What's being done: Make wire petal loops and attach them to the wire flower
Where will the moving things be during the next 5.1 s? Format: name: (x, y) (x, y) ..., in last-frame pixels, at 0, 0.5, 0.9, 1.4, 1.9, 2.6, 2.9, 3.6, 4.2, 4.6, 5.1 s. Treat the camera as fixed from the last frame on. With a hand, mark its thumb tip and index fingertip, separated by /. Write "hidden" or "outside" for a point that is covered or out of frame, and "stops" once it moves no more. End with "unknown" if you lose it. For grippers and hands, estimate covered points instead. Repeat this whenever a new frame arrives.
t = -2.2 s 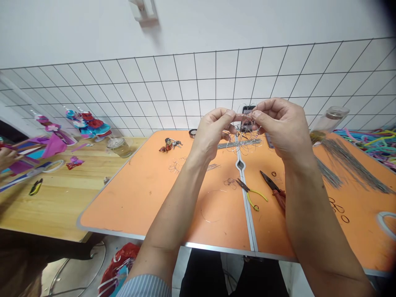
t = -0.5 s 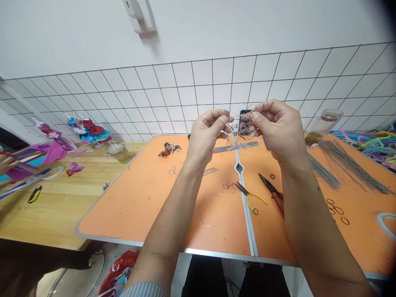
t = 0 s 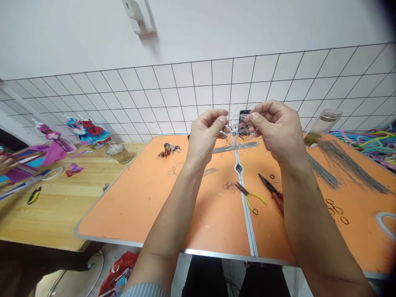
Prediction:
left hand: (230, 114)/(227, 114) (228, 114)/(227, 114) (228, 112)/(227, 114) (226, 113)/(226, 114) (226, 116)/(225, 115) (225, 117)/(224, 114) (223, 117)/(224, 114) (221, 118)/(222, 116) (225, 120)/(225, 116) stops

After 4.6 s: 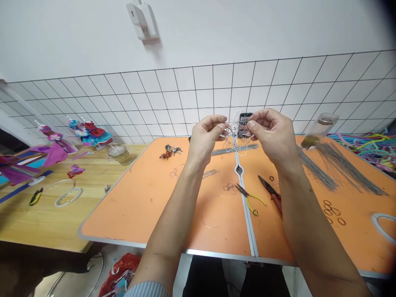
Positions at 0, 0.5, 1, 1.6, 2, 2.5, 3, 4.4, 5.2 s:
silver wire flower: (237, 134) (237, 137) (245, 134) (259, 158) (267, 161) (272, 164) (278, 168) stops
thin curved wire strand: (202, 216) (202, 216) (202, 216) (202, 216) (217, 212) (217, 178) (223, 171) (182, 155) (229, 176)
left hand: (226, 124)/(226, 121) (225, 125)/(224, 121) (229, 128)/(229, 122) (214, 186)/(214, 184) (213, 194)/(214, 198) (216, 163)/(214, 165) (216, 161)/(213, 163) (186, 148)/(188, 149) (215, 158)/(214, 164)
right hand: (246, 124)/(250, 122) (246, 125)/(250, 122) (255, 126)/(258, 123) (268, 148)/(268, 146) (275, 158)/(272, 154) (251, 161)/(248, 167) (237, 168)/(238, 162) (238, 182)/(236, 181) (235, 165)/(235, 170)

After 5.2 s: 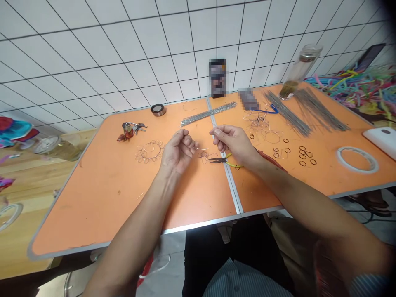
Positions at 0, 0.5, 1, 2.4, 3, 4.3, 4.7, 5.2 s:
silver wire flower: (259, 124) (259, 124) (256, 116) (212, 66) (214, 70) (197, 49) (200, 41) (207, 26)
thin curved wire strand: (199, 143) (200, 148) (210, 165) hidden hidden hidden hidden hidden
left hand: (186, 126)/(186, 133) (182, 130)/(186, 136) (200, 135)/(199, 139) (199, 70)/(193, 81) (199, 74)/(196, 81) (190, 48)/(183, 67) (192, 50)/(188, 65) (198, 62)/(195, 71)
right hand: (210, 128)/(212, 135) (225, 125)/(223, 124) (264, 103)/(261, 109) (232, 40)/(224, 42) (233, 39)/(222, 45) (215, 53)/(215, 50) (221, 51)/(218, 48) (230, 37)/(228, 32)

